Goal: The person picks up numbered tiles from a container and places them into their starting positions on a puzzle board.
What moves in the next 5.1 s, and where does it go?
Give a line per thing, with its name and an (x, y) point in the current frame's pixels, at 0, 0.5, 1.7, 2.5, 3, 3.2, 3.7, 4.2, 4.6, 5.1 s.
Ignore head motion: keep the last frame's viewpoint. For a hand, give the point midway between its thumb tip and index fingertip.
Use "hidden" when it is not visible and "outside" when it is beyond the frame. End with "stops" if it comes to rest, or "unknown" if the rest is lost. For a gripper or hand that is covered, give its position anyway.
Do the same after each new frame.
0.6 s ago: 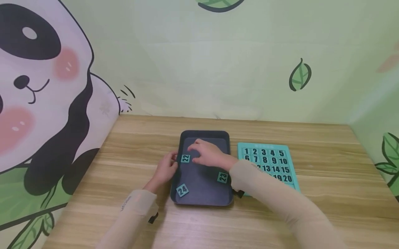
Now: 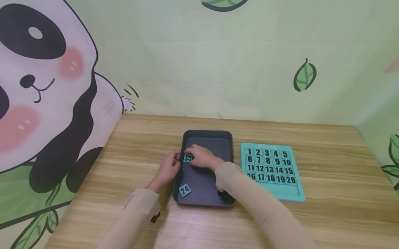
teal number 22 tile: (188, 158) (188, 162) (207, 168) (249, 178) (262, 183) stops
right hand: (186, 155) (186, 159) (205, 164) (243, 175) (255, 179) (256, 181) (255, 182) (251, 178) (235, 171) (221, 172)

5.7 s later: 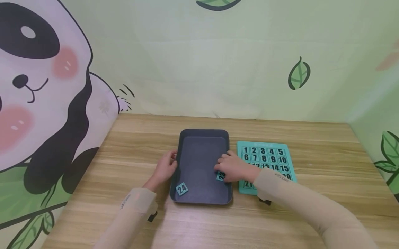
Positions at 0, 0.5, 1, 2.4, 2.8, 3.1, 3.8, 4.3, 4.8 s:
teal number 23 tile: (221, 176) (217, 175) (215, 178) (259, 178) (268, 183) stops
right hand: (215, 172) (212, 172) (211, 173) (252, 174) (261, 178) (261, 180) (257, 176) (234, 170) (205, 174)

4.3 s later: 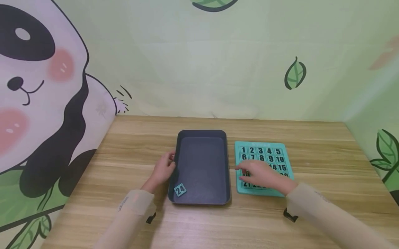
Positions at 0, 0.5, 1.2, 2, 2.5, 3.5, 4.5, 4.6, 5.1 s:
teal number 24 tile: (180, 190) (180, 190) (180, 190) (185, 189) (206, 182) (261, 175) (277, 185) stops
right hand: (232, 170) (203, 175) (182, 184) (184, 183) (204, 176) (254, 172) (269, 180) stops

